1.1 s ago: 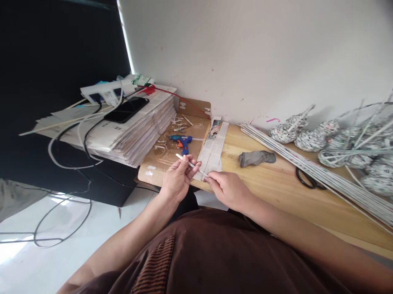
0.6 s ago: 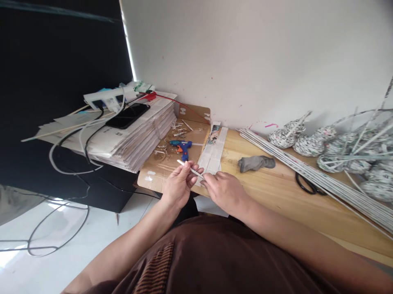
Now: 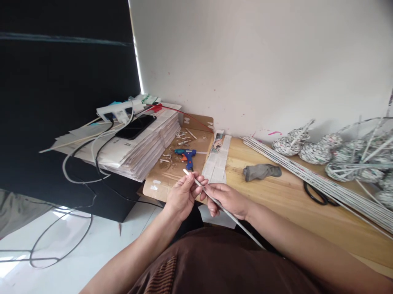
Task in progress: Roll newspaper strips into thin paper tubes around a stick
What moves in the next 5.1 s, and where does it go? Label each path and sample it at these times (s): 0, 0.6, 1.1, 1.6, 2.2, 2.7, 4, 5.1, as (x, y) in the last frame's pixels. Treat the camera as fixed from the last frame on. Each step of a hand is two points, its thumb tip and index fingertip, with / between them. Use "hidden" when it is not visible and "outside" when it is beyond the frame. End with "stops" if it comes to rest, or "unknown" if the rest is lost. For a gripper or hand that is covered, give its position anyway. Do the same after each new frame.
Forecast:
rolled newspaper tube: (225, 210) (216, 204) (205, 186) (223, 193) (221, 197) (203, 188) (224, 196) (228, 197)
left hand: (193, 173)/(197, 174) (190, 170)/(193, 171) (185, 165)/(187, 165) (175, 162)/(179, 164) (179, 167)/(184, 169) (184, 170)/(188, 172) (168, 165)/(173, 165) (174, 168)/(178, 169)
right hand: (205, 185)/(204, 198) (198, 181)/(198, 195) (204, 186)/(206, 197) (224, 197)/(223, 200) (217, 199)/(218, 204) (203, 191)/(205, 198) (226, 199)/(223, 199) (216, 193)/(214, 194)

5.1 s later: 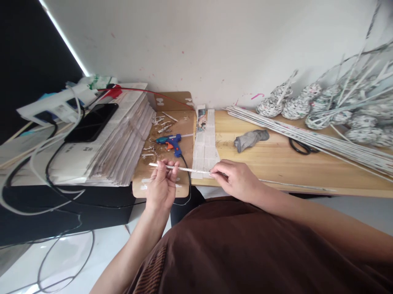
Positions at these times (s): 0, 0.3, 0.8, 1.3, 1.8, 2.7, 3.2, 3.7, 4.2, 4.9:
rolled newspaper tube: (226, 175) (227, 173) (226, 174) (227, 170) (228, 170) (219, 181) (212, 178) (211, 181) (209, 186) (202, 188)
left hand: (160, 161)/(166, 162) (162, 161)/(168, 162) (162, 159)/(168, 159) (163, 159)/(168, 159) (163, 159)/(169, 157) (174, 161)/(175, 157) (170, 161)/(172, 157) (172, 163)/(173, 158) (176, 165)/(175, 159) (174, 166)/(173, 166)
right hand: (213, 174)/(211, 176) (212, 174)/(210, 175) (223, 175)/(223, 175) (228, 171)/(228, 176) (229, 172)/(228, 174) (220, 180)/(223, 191) (212, 179)/(217, 185) (211, 182)/(216, 190) (192, 168)/(193, 166) (165, 162)/(174, 164)

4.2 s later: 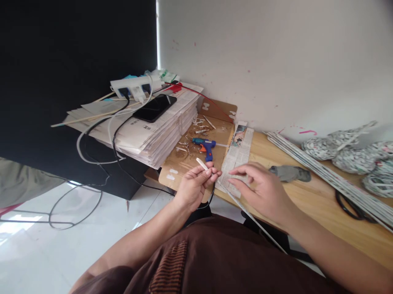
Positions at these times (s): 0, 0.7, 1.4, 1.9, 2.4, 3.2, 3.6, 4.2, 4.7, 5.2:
rolled newspaper tube: (239, 204) (231, 203) (223, 197) (223, 198) (224, 198) (228, 201) (230, 201) (229, 202) stops
blue hot glue gun: (208, 146) (208, 146) (208, 144) (223, 134) (227, 145) (237, 170) (238, 170) (237, 172) (235, 171) (237, 155)
left hand: (212, 170)/(212, 164) (211, 171)/(208, 170) (199, 168)/(197, 167) (198, 166)/(196, 165) (199, 166)/(196, 165) (203, 162)/(201, 161) (204, 163)/(203, 161) (203, 164)/(203, 163) (203, 164)/(204, 163) (199, 164)/(198, 163)
right hand: (230, 180)/(230, 178) (203, 163)/(208, 168) (206, 149)/(210, 153) (214, 148)/(216, 146) unknown

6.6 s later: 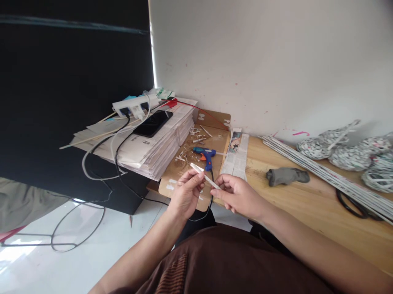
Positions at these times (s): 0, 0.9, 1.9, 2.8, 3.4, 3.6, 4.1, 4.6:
rolled newspaper tube: (224, 194) (229, 195) (236, 195) (250, 202) (339, 171) (346, 177) hidden hidden
grey cloth: (287, 176) (287, 176) (287, 176) (287, 176) (287, 176) (287, 176) (278, 182) (279, 182)
left hand: (203, 174)/(200, 173) (210, 174)/(210, 172) (232, 187)/(233, 186) (236, 187)/(234, 185) (234, 188)/(231, 199) (234, 188)/(230, 202) (269, 186)/(272, 180) (277, 185)/(273, 184)
right hand: (212, 188)/(216, 192) (227, 192)/(225, 203) (238, 194)/(235, 207) (255, 206)/(254, 218) (336, 167)/(329, 167) (316, 161)/(313, 157) (280, 174)/(276, 170) (278, 171)/(272, 174)

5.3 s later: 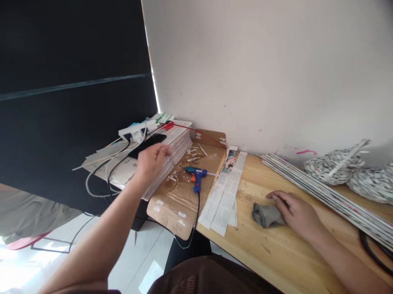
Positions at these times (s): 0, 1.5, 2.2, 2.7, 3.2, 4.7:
grey cloth: (268, 215) (269, 215) (269, 216) (269, 215) (269, 216) (276, 191)
left hand: (169, 150)/(171, 153) (159, 143)/(148, 129) (130, 128)/(132, 135) (129, 142)/(127, 130) (154, 127)/(150, 111) (204, 204)/(208, 201)
right hand: (274, 197)/(269, 198) (273, 198)/(270, 199) (273, 199)/(271, 199) (273, 198)/(271, 199) (273, 198)/(270, 198) (279, 195)/(281, 183)

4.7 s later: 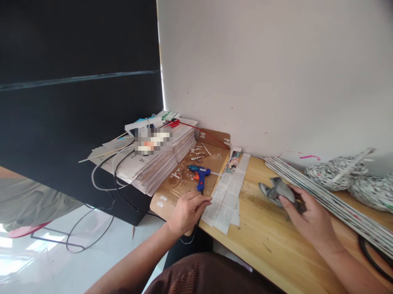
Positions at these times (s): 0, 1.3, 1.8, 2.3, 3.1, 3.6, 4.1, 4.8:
grey cloth: (279, 194) (273, 200) (273, 200) (273, 200) (268, 200) (283, 207) stops
newspaper strip with photo: (223, 185) (223, 185) (225, 183) (225, 183) (226, 183) (229, 181) (227, 187) (235, 183)
left hand: (208, 203)/(212, 199) (214, 206)/(217, 200) (225, 245)/(225, 211) (203, 221)/(220, 211) (217, 208)/(220, 213) (236, 200)/(231, 206) (210, 230)/(217, 209) (234, 211)/(232, 191)

